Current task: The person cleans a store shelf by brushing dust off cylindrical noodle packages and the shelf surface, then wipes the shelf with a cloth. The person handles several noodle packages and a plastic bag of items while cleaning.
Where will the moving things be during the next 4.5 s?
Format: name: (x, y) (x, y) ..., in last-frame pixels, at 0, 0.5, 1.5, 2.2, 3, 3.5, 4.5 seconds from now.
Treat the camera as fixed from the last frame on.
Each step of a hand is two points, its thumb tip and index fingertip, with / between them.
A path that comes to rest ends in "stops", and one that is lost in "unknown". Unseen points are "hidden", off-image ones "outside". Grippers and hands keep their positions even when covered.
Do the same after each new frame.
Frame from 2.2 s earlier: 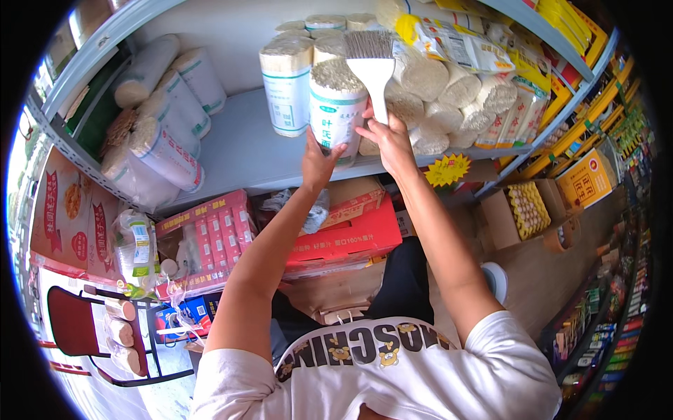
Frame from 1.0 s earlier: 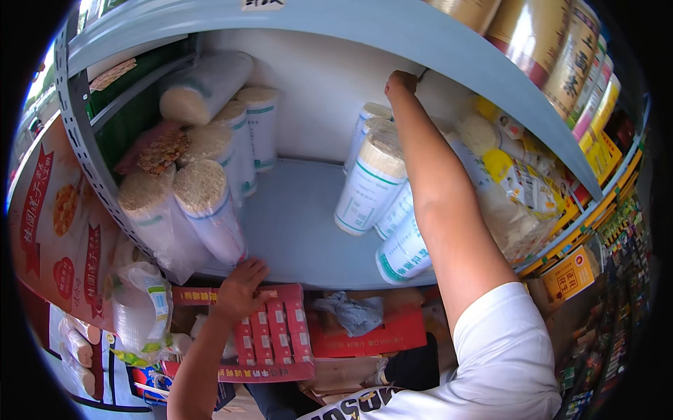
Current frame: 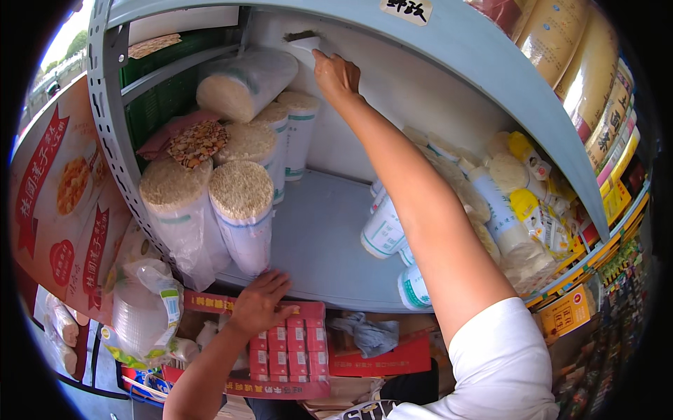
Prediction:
white dusting brush: (308, 45) (334, 59) (336, 69) (233, 19) (244, 12) (395, 81) (329, 147)
right hand: (320, 64)/(315, 51) (335, 77)/(332, 74) (343, 81)/(339, 79) (248, 34)/(249, 21) (257, 19)/(254, 14) (409, 89)/(407, 88) (329, 170)/(333, 161)

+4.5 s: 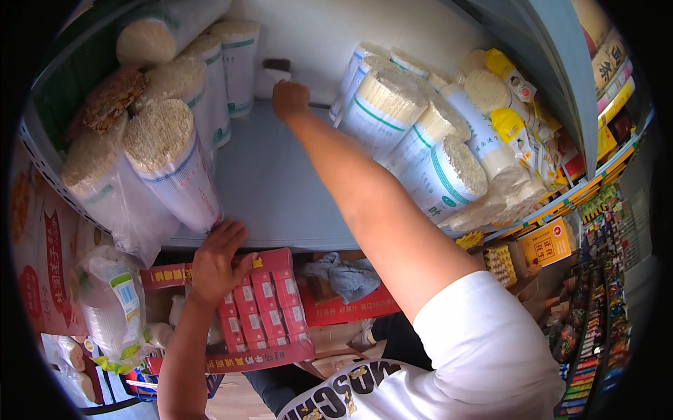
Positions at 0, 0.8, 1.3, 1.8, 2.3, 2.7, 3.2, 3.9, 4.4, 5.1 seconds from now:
white dusting brush: (278, 75) (252, 131) (244, 139) (296, 110) (278, 123) (263, 134) (268, 188) (279, 193) (294, 212) (341, 276)
right hand: (280, 99)/(284, 89) (275, 127)/(271, 126) (267, 136)/(265, 136) (304, 115)/(304, 116) (312, 104)/(313, 104) (281, 140)/(275, 137) (302, 181)/(281, 180) (313, 192)/(292, 188) (326, 214)/(306, 209) (381, 276)/(360, 266)

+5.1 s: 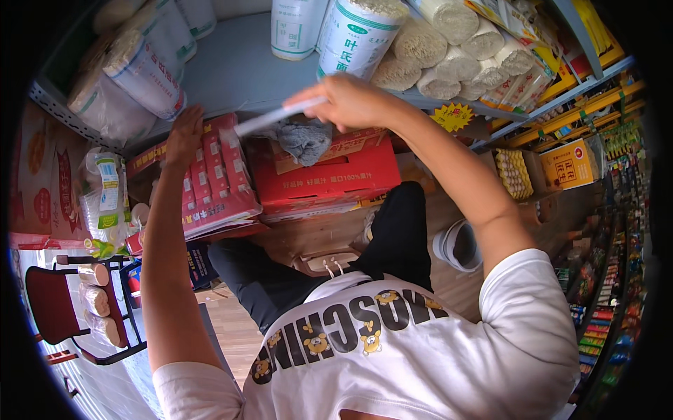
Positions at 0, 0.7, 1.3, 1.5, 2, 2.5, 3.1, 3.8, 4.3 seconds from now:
white dusting brush: (268, 119) (268, 87) (295, 140) (309, 197) (371, 159) (327, 122) (197, 140) (186, 159) (185, 173)
blue-gray cloth: (301, 140) (301, 140) (301, 140) (301, 140) (309, 141) (304, 121) (252, 140) (256, 61) (274, 25)
left hand: (199, 119)/(200, 108) (201, 116)/(202, 105) (201, 115)/(200, 106) (202, 118)/(201, 107) (297, 150)/(299, 129) (286, 123)/(278, 112) (218, 134)/(242, 145) (207, 152)/(223, 152) (203, 161)/(222, 163)
right hand: (310, 117)/(290, 110) (304, 81)/(287, 78) (334, 148)/(317, 138) (343, 191)/(328, 187) (400, 179)/(390, 162) (349, 159)/(344, 132) (273, 166)/(256, 125) (240, 86)/(242, 67) (257, 29)/(274, 18)

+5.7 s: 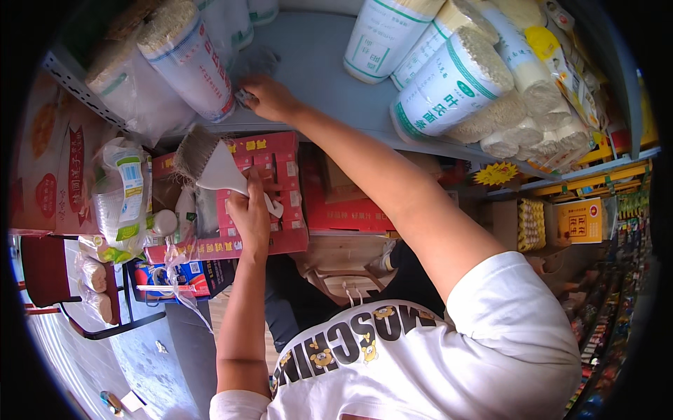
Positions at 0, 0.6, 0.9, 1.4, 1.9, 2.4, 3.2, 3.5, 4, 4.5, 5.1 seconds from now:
white dusting brush: (222, 171) (215, 160) (219, 159) (220, 157) (222, 147) (245, 171) (252, 187) stops
blue-gray cloth: (253, 73) (284, 99) (322, 151) (317, 94) (335, 173) (369, 158) (348, 173) (349, 178) (354, 175) (353, 175) (362, 165)
left hand: (252, 172)/(266, 172) (246, 164)/(258, 166) (247, 162)/(258, 166) (250, 162)/(265, 172) (248, 158)/(256, 167) (257, 181)/(256, 184) (216, 85)/(198, 74) outside outside outside outside
right hand: (244, 103)/(238, 90) (281, 123)/(268, 117) (309, 139)/(312, 139) (321, 85)/(319, 78) (332, 164)/(327, 158) (370, 146)/(370, 138) (343, 182)/(344, 159) (345, 187)/(344, 163) (349, 184)/(350, 158) (348, 186)/(348, 159) (345, 172)/(349, 140)

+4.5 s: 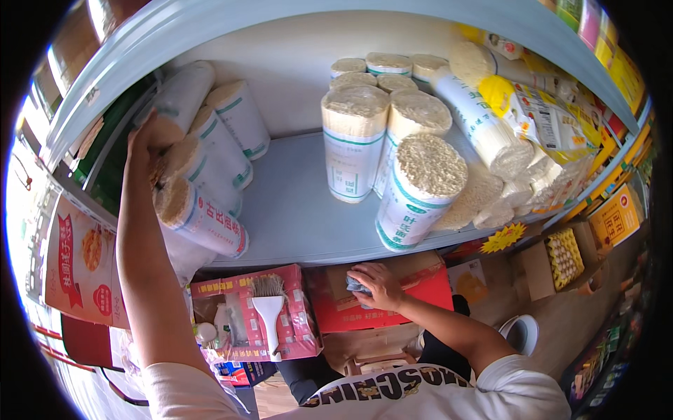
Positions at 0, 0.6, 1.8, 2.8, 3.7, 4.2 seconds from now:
blue-gray cloth: (357, 283) (353, 283) (363, 286) hidden (375, 301) (377, 306)
noodle roll in a plastic bag: (179, 103) (177, 107) (188, 112) (352, 302) (279, 301) (261, 303)
left hand: (152, 113)/(159, 121) (142, 108)/(160, 111) (175, 104)/(181, 105) (320, 311)/(333, 289) (263, 330)/(269, 304) (243, 329)/(250, 304)
right hand: (356, 293)/(350, 272) (341, 289)/(339, 264) (195, 100)/(211, 82) (393, 364)/(396, 313) (375, 305)/(378, 276) (349, 331)/(339, 324)

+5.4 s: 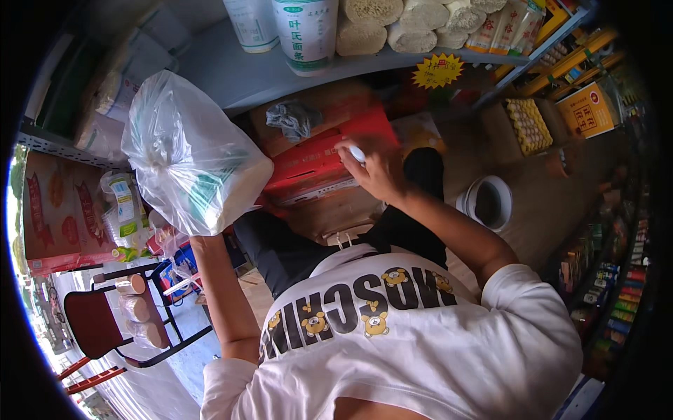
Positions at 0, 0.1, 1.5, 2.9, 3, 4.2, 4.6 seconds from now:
white dusting brush: (356, 153) (350, 148) (318, 126) (317, 175) (317, 174) (384, 119) (346, 139)
noodle roll in a plastic bag: (195, 155) (197, 155) (267, 145) (282, 145) stops
left hand: (174, 181)/(182, 159) (180, 180)/(189, 158) (245, 167)/(256, 151) (298, 201)/(246, 186) (305, 195)/(246, 187) (294, 194)/(244, 181) (293, 192)/(243, 179)
right hand: (338, 158)/(337, 153) (338, 152)/(336, 146) (300, 132)/(291, 123) (310, 140)/(299, 140) (308, 141)/(297, 138) (380, 93)/(380, 104) (370, 119)/(363, 125)

